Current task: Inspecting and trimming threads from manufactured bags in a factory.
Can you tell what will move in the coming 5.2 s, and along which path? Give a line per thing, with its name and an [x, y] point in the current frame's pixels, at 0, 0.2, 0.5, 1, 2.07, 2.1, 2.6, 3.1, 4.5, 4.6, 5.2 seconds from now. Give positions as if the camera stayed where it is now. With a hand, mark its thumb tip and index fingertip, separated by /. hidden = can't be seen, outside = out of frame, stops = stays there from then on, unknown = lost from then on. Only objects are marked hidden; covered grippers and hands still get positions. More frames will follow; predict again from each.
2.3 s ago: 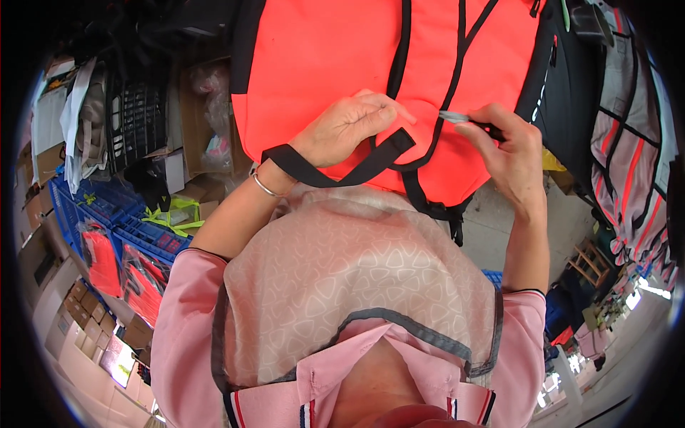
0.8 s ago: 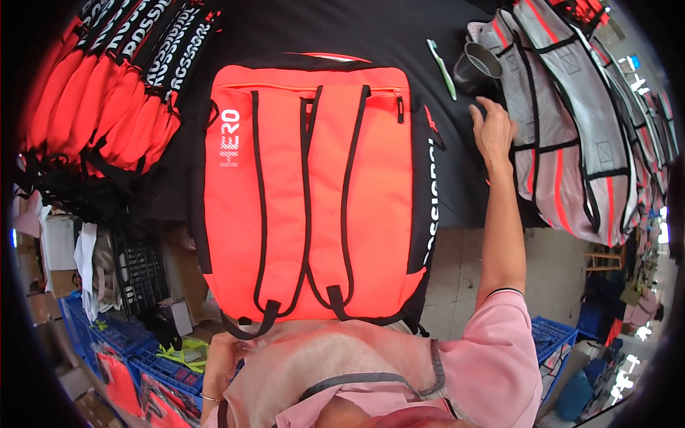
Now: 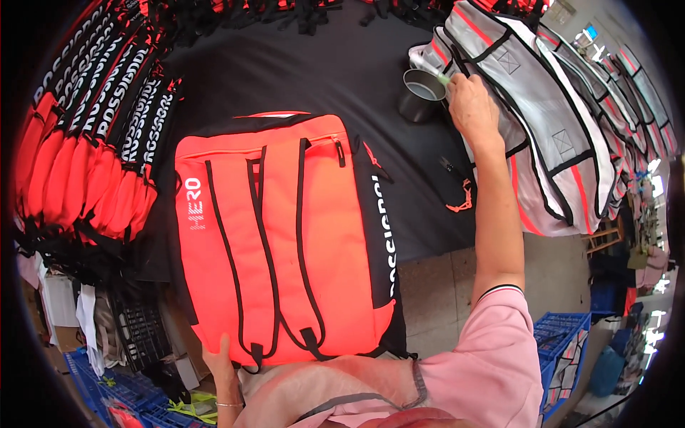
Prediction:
neon red HERO backpack: [280, 238] [267, 235] [235, 244] [238, 253] [235, 258] [235, 258] [232, 259] [234, 266] [222, 267] stops
green and white toothbrush: [441, 77] [435, 85] [433, 90] [445, 89] [280, 181] [283, 181] [324, 203] [329, 204] [226, 163] [229, 163] [268, 178]
left hand: [221, 336]/[208, 325] [183, 323]/[176, 314] [137, 295]/[134, 283] [178, 226]/[166, 201] unknown
right hand: [458, 91]/[456, 82] [452, 80]/[452, 79] [443, 75]/[444, 78] [463, 94]/[464, 95] [324, 185]/[321, 184] [326, 187]/[324, 186] [364, 207]/[364, 204] [369, 209]/[368, 206] [268, 167]/[255, 162] [274, 168]/[260, 162] [314, 177]/[300, 174]

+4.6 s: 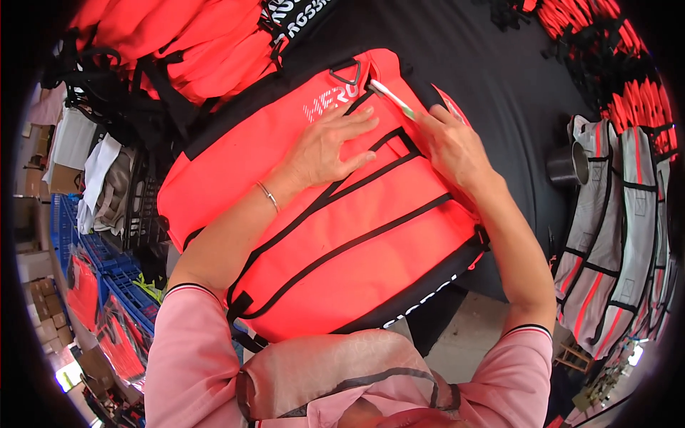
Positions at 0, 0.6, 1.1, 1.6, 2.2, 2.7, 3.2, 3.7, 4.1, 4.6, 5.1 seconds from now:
neon red HERO backpack: [326, 209] [329, 208] [319, 218] [342, 207] [330, 175] [345, 258] hidden [421, 235] [379, 176] [381, 150] [506, 26]
green and white toothbrush: [397, 102] [435, 147] [405, 108] [545, 162] [545, 225] stops
left hand: [370, 155]/[374, 121] [369, 151]/[371, 118] [372, 148]/[372, 119] [262, 85]/[259, 63] [237, 108]/[221, 91] [115, 113]/[125, 90] [39, 130]/[79, 104] [230, 19]/[230, 51] [275, 194]/[269, 170] [279, 151]/[275, 137] unknown
right hand: [436, 138]/[423, 121] [470, 176]/[458, 163] [436, 134]/[430, 123] [547, 189]/[549, 175] [483, 235]/[488, 241] [452, 257]/[426, 256] unknown

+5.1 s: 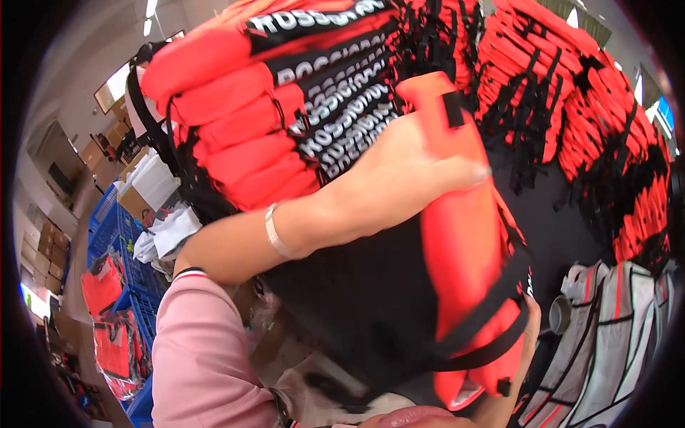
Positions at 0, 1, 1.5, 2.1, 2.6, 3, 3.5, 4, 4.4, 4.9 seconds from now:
neon red HERO backpack: [471, 246] [265, 39] hidden hidden hidden hidden hidden hidden hidden hidden
black thread snips with red cord: [525, 380] [525, 380] [525, 380] [525, 380] [525, 380] [525, 380] [525, 380] [525, 380] [529, 369] [508, 395]
inside-out bag with pale pink lining: [621, 337] [621, 337] [621, 337] [613, 362] hidden outside [471, 330] [404, 172] [412, 299] [388, 310]
left hand: [477, 175]/[472, 154] [187, 70]/[195, 74] [307, 190]/[309, 201] [236, 294]/[240, 301] [395, 415]/[402, 413] [283, 292]/[273, 257] [417, 149]/[394, 71] [194, 57]/[208, 49] [333, 297]/[332, 303] [315, 328]/[332, 333]
right hand: [520, 298]/[516, 289] [329, 21]/[334, 18] [575, 226]/[586, 216] [624, 328]/[628, 337] unknown

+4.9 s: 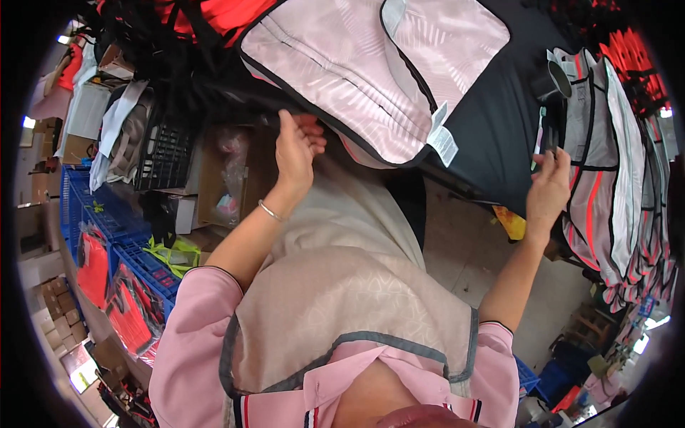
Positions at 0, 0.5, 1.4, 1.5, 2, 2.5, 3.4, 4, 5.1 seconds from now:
black thread snips with red cord: [550, 144] [399, 91] outside hidden [510, 33] [420, 195] [348, 108] [361, 97] [307, 84]
inside-out bag with pale pink lining: [369, 64] [372, 59] [373, 21] [435, 23] [393, 60] [393, 88] [403, 94] [407, 93] [408, 91]
left hand: [289, 112]/[310, 118] [357, 127]/[369, 127] [408, 72]/[394, 64] [392, 117]/[382, 117] [345, 88]/[337, 87] [287, 66]/[304, 72] [332, 134]/[341, 106] [331, 124]/[335, 98] [284, 89]/[328, 91]
right hand: [548, 153]/[549, 149] [393, 101]/[403, 100] [465, 15]/[457, 1] outside [494, 50]/[514, 57] [409, 217]/[413, 183] [371, 120]/[377, 106] [375, 108]/[382, 100] [327, 90]/[334, 76]

